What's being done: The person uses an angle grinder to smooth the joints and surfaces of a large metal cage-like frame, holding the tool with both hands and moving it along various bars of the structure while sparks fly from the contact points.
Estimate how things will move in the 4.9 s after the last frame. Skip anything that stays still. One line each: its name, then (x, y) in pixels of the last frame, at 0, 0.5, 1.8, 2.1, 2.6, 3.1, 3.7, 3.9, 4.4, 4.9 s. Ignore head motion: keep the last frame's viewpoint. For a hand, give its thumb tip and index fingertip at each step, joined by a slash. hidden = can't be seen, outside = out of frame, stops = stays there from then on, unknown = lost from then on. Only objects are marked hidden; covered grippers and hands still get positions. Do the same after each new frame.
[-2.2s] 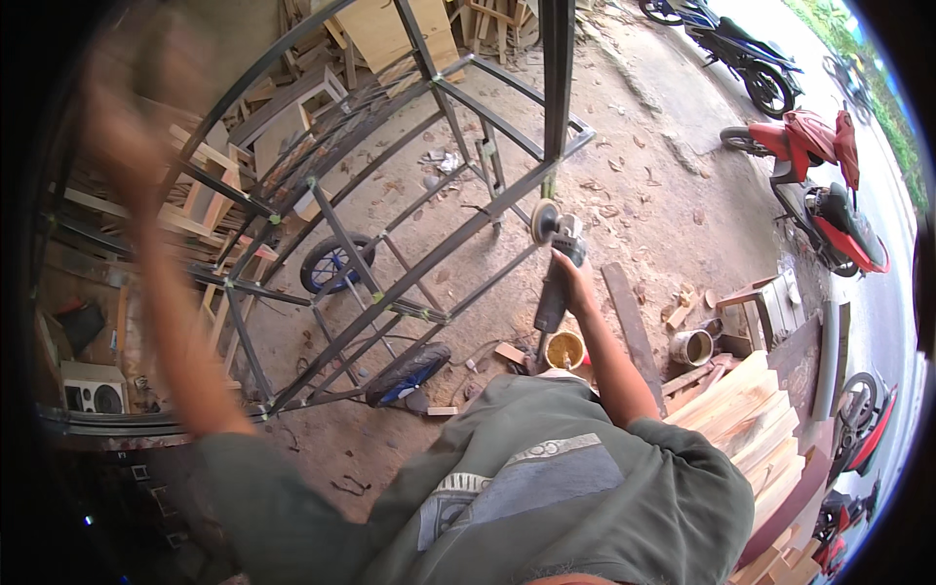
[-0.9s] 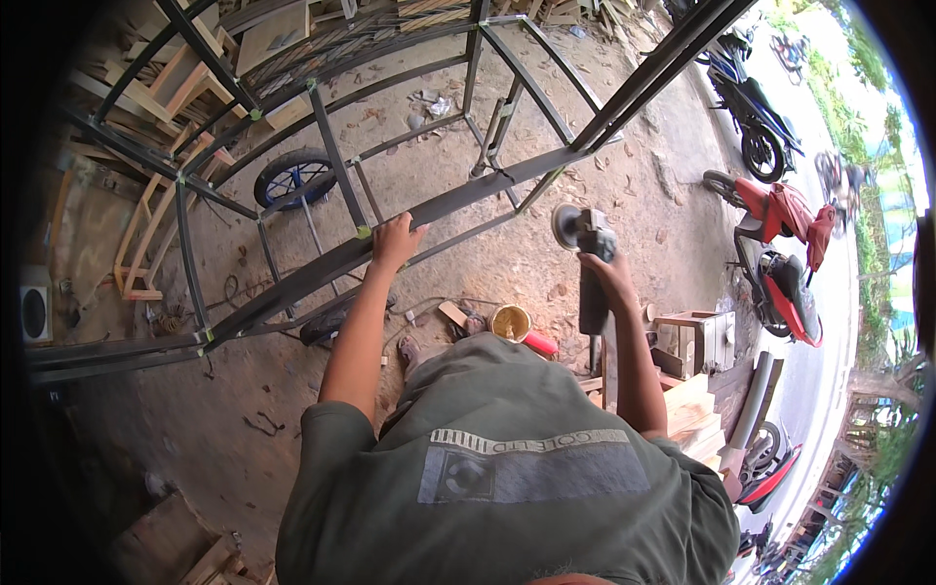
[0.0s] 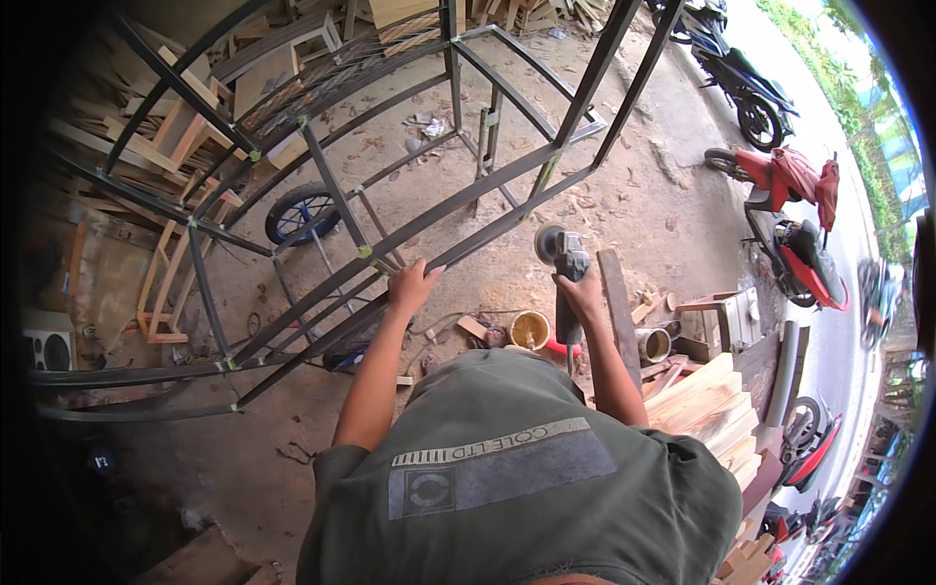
angle grinder: (567, 269) (625, 213) (619, 182) (624, 181) (627, 180) (634, 159) (614, 220) (613, 222) (620, 239) (658, 245)
hinged metal frame panel: (431, 265) (434, 283) (429, 293) (430, 297) (429, 302) (428, 297) (446, 294) (450, 294) (453, 291) (449, 284)
left hand: (440, 268)/(422, 271) (455, 286)/(437, 286) (463, 289)/(445, 289) (466, 289)/(451, 288) (470, 289)/(455, 288) (468, 287)/(452, 286) (451, 297)/(433, 297) (449, 296)/(431, 297) stops
right hand: (556, 276)/(577, 264) (614, 209)/(619, 208) (638, 206)/(630, 170) (641, 200)/(632, 171) (640, 205)/(633, 170) (638, 189)/(639, 149) (599, 206)/(610, 199) (600, 209)/(612, 201) (602, 228)/(617, 219) (647, 252)/(647, 239)

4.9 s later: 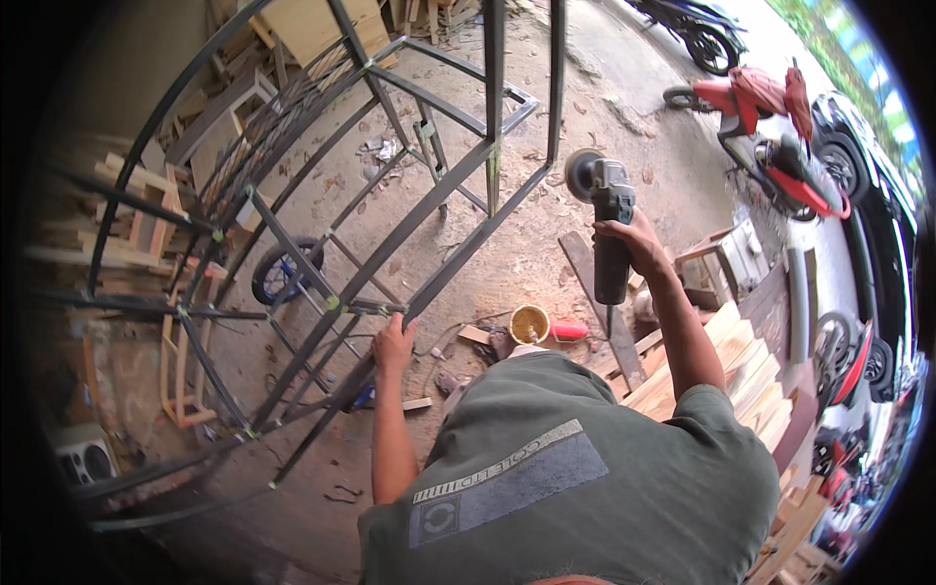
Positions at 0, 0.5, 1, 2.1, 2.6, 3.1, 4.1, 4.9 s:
angle grinder: (611, 216) (561, 171) (562, 167) (575, 153) (565, 204) (561, 212) (540, 218) (539, 211)
hinged metal frame panel: (407, 317) (413, 319) (412, 319) (417, 327) (414, 323) (405, 325) (390, 314) (387, 309)
left hand: (416, 320)/(402, 324) (423, 316)/(408, 316) (429, 313)/(414, 313) (435, 317)/(420, 318) (425, 325)/(410, 327) (419, 327)/(404, 330) (406, 317)/(391, 322) (401, 314)/(387, 318)
right hand: (600, 228)/(599, 213) (578, 203)/(581, 177) (578, 196)/(581, 165) (578, 188)/(590, 158) (550, 188)/(558, 199) (540, 195)/(550, 200) (553, 201)/(541, 205) (554, 193)/(543, 197)

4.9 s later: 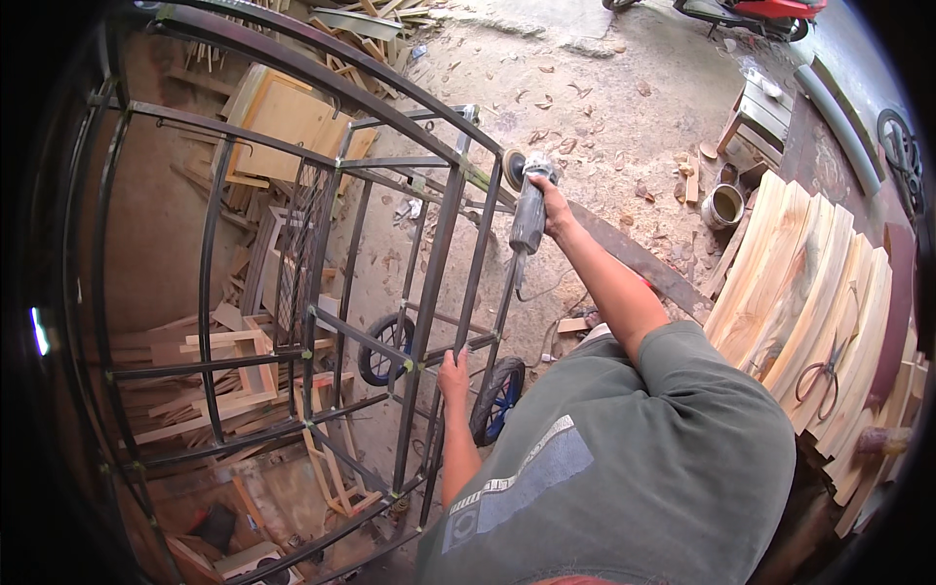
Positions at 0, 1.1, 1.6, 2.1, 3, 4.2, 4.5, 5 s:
angle grinder: (531, 200) (562, 214) (544, 230) (495, 286) (455, 445) (438, 517) stops
hinged metal frame panel: (459, 348) (451, 354) (422, 360) (422, 360) (412, 422) (429, 432) (427, 432) (437, 434)
left hand: (464, 349)/(458, 357) (469, 355)/(442, 349) (554, 409)/(556, 413) (535, 452)/(543, 454) (348, 530)/(349, 530) (345, 549)/(348, 536) stops
right hand: (532, 176)/(527, 185) (560, 197)/(553, 202) (534, 209)/(527, 221) (477, 275)/(485, 282) (437, 438)/(441, 435) (421, 516)/(429, 512) stops

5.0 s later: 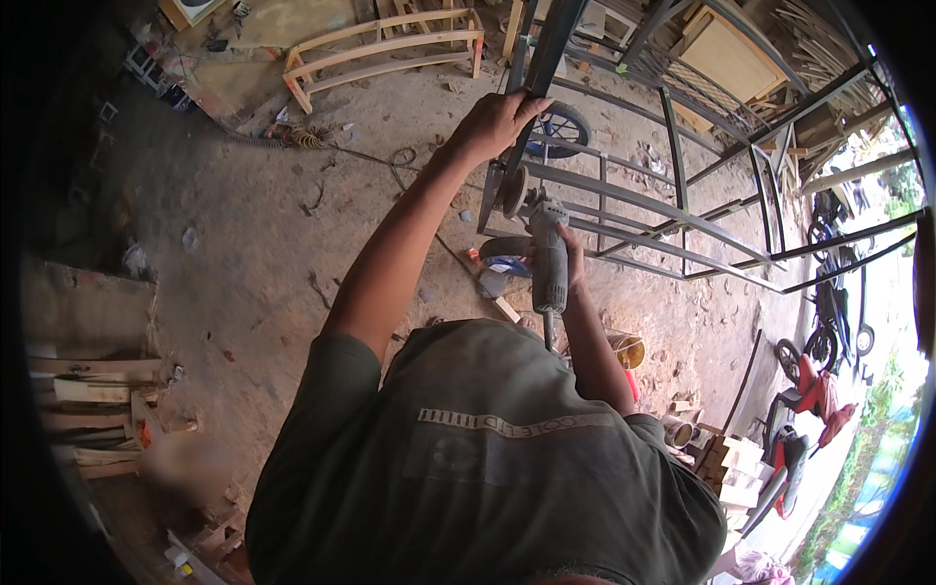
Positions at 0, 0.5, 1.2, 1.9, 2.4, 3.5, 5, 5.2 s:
angle grinder: (546, 244) (558, 231) (550, 228) (552, 222) (519, 250) (514, 250) (545, 237) (549, 231)
right hand: (564, 223)/(534, 229) (539, 230)/(563, 214) (530, 223)/(558, 208) (530, 218)/(558, 203) (524, 274)/(528, 232) (516, 276)/(520, 243) (526, 239)/(545, 230) (528, 225)/(547, 222)

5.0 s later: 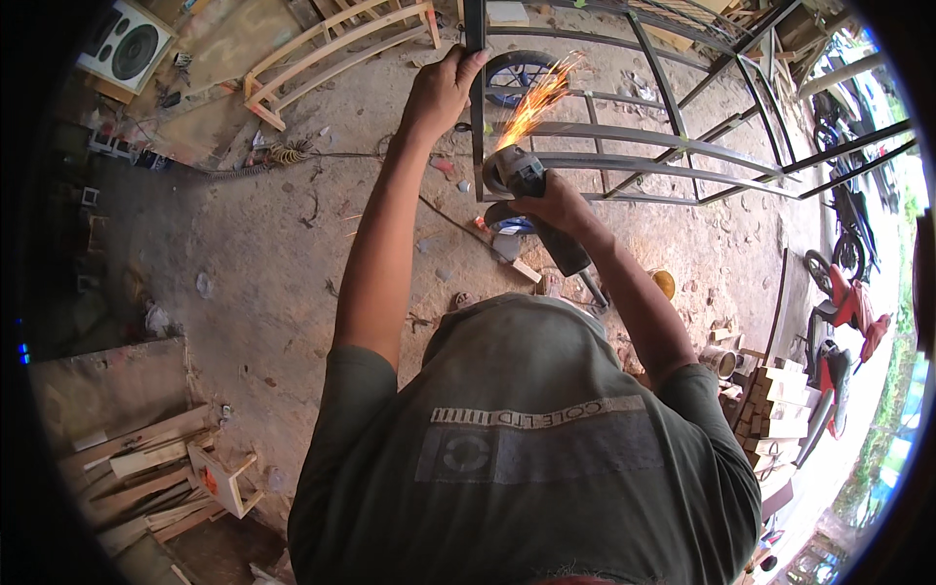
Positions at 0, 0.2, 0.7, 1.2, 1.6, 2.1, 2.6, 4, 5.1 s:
angle grinder: (537, 200) (540, 192) (552, 179) (567, 179) (570, 208) (670, 263) (685, 264) (709, 342) (709, 164)
hinged metal frame panel: (665, 168) (665, 172) (670, 186) (675, 187) (682, 186) (691, 155) (696, 160) (691, 169) (695, 188)
left hand: (486, 51)/(480, 63) (489, 53)/(483, 63) (487, 64)/(479, 76) (485, 73)/(479, 79) (481, 70)/(475, 78) (490, 69)/(469, 71) (485, 69)/(463, 72) (481, 97)/(472, 100) (450, 116)/(440, 129)
right hand: (516, 207)/(536, 192) (515, 192)/(536, 183) (520, 170)/(537, 173) (534, 175)/(551, 176) (552, 206)/(567, 196) (665, 249)/(667, 241) (682, 263)/(684, 253) (714, 331)/(715, 329) (703, 155)/(705, 162)

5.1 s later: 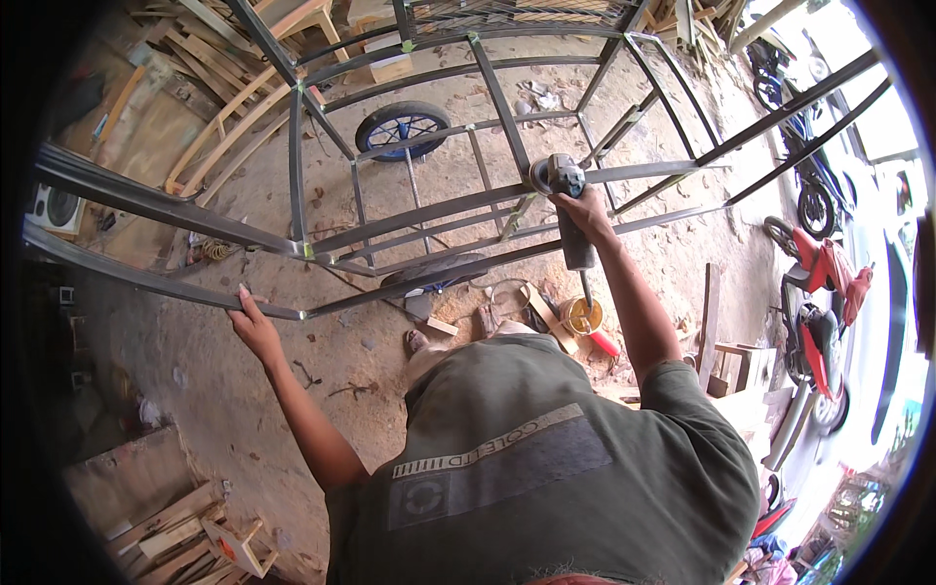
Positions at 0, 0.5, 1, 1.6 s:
angle grinder: (567, 205) (620, 203) (629, 180) (580, 193)
hinged metal frame panel: (541, 249) (527, 234) (539, 316) (548, 348)
left hand: (241, 291)/(246, 294) (244, 278)/(248, 283) (253, 348)/(238, 353) (253, 383)/(239, 386)
right hand: (554, 198)/(566, 200) (607, 206)/(624, 199) (629, 199)/(639, 172) (572, 199)/(584, 181)

